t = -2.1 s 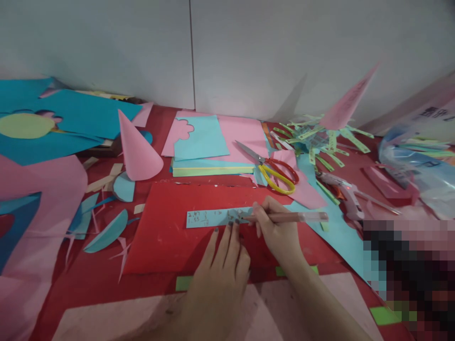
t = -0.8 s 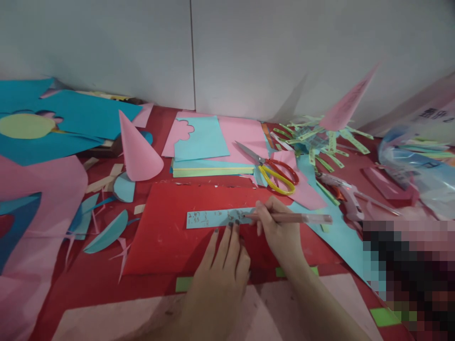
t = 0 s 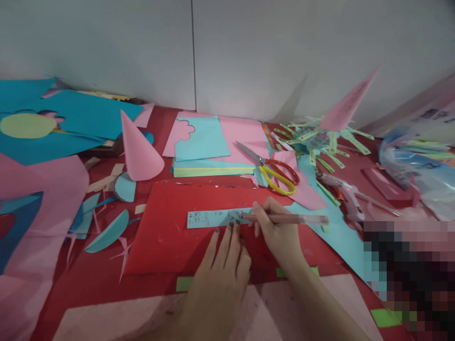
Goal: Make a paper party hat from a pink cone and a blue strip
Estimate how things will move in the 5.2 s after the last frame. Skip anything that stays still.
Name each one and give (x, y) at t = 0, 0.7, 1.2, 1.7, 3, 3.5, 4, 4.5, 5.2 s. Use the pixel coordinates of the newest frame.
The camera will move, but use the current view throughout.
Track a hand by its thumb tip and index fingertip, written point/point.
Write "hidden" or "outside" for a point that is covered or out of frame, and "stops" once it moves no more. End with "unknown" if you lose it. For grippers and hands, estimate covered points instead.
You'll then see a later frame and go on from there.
red pen: (285, 219) (281, 221) (273, 224) (274, 225) (294, 212) (294, 214) (289, 216) (285, 212) (283, 218)
left hand: (249, 269)/(243, 248) (247, 268)/(243, 248) (247, 268)/(243, 249) (247, 269)/(243, 251) (250, 269)/(244, 235) (247, 273)/(249, 238) (247, 272)/(246, 240) (248, 271)/(248, 240) (256, 277)/(248, 242)
right hand: (254, 204)/(263, 223) (248, 207)/(256, 214) (243, 210)/(250, 219) (243, 211)/(250, 220) (270, 194)/(271, 215) (267, 196)/(268, 213) (262, 198)/(262, 217) (264, 195)/(261, 214) (257, 199)/(261, 220)

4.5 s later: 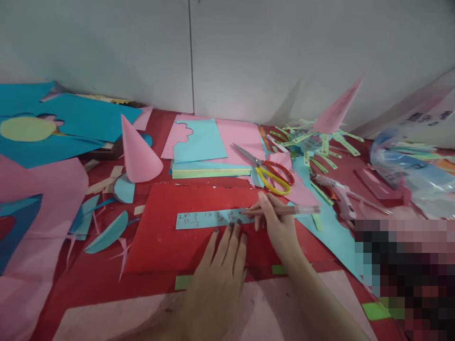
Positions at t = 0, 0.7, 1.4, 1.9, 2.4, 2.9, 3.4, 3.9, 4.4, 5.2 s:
left hand: (245, 268)/(245, 239) (253, 274)/(245, 241) (251, 272)/(245, 242) (251, 272)/(246, 241) (252, 271)/(246, 240) (255, 272)/(247, 243) (260, 265)/(249, 240) (267, 266)/(250, 242) (264, 268)/(250, 243) (263, 267)/(249, 245)
right hand: (259, 195)/(256, 214) (253, 198)/(257, 219) (251, 197)/(253, 217) (249, 199)/(258, 217) (249, 199)/(258, 218) (251, 198)/(257, 215) (252, 198)/(260, 215) (252, 197)/(259, 216) (254, 197)/(261, 215) (245, 204)/(256, 221)

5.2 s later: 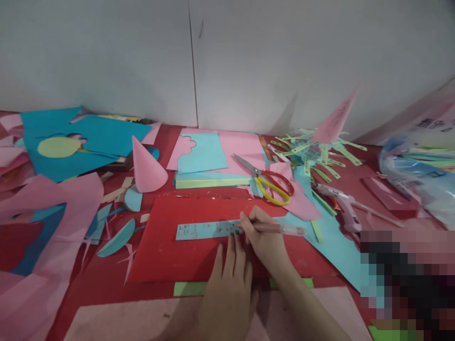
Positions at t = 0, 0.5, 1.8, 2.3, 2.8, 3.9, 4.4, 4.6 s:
right hand: (241, 214)/(252, 231) (237, 217)/(248, 234) (244, 215)/(254, 233) (254, 209)/(255, 228) (244, 211)/(253, 228) (246, 215)/(256, 231) (240, 220)/(251, 234) (247, 214)/(256, 230)

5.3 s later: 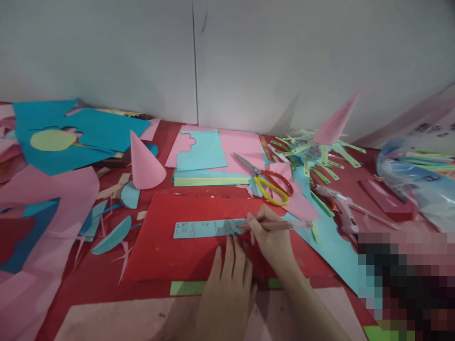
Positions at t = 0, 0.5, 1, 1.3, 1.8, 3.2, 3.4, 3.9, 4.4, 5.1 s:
red pen: (274, 225) (277, 225) (275, 227) (274, 227) (274, 227) (276, 226) (275, 226) (275, 225) (279, 223) (298, 222)
left hand: (257, 275)/(246, 254) (256, 275)/(246, 253) (256, 276)/(247, 255) (256, 276)/(246, 254) (257, 277)/(247, 254) (256, 276)/(246, 252) (257, 276)/(247, 253) (257, 275)/(247, 254) (257, 277)/(247, 253) (256, 277)/(249, 244)
right hand: (249, 213)/(257, 229) (251, 212)/(259, 228) (247, 212)/(257, 231) (247, 213)/(256, 231) (247, 213)/(256, 231) (251, 212)/(260, 230) (250, 213)/(259, 230) (251, 213)/(258, 230) (251, 209)/(260, 228) (268, 203)/(273, 220)

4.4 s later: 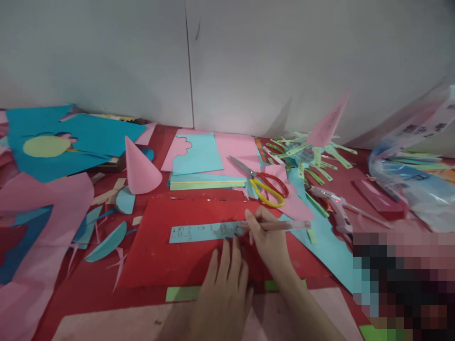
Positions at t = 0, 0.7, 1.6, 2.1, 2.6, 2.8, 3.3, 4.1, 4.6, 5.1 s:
red pen: (274, 225) (292, 224) (315, 229) (320, 215) (308, 221) (307, 220) (302, 219) (302, 244) (267, 229) (269, 227)
left hand: (253, 280)/(244, 256) (252, 280)/(245, 247) (255, 281)/(249, 248) (256, 279)/(249, 246) (256, 279)/(249, 246) (255, 279)/(248, 247) (255, 279)/(249, 247) (255, 282)/(248, 250) (255, 281)/(245, 260) (256, 281)/(246, 255)
right hand: (247, 211)/(255, 231) (263, 205)/(269, 223) (299, 197)/(295, 199) (311, 205)/(309, 208) (302, 210)/(306, 217) (299, 210)/(304, 217) (286, 207)/(292, 215) (266, 212)/(255, 226) (241, 214)/(250, 230) (243, 213)/(252, 230)

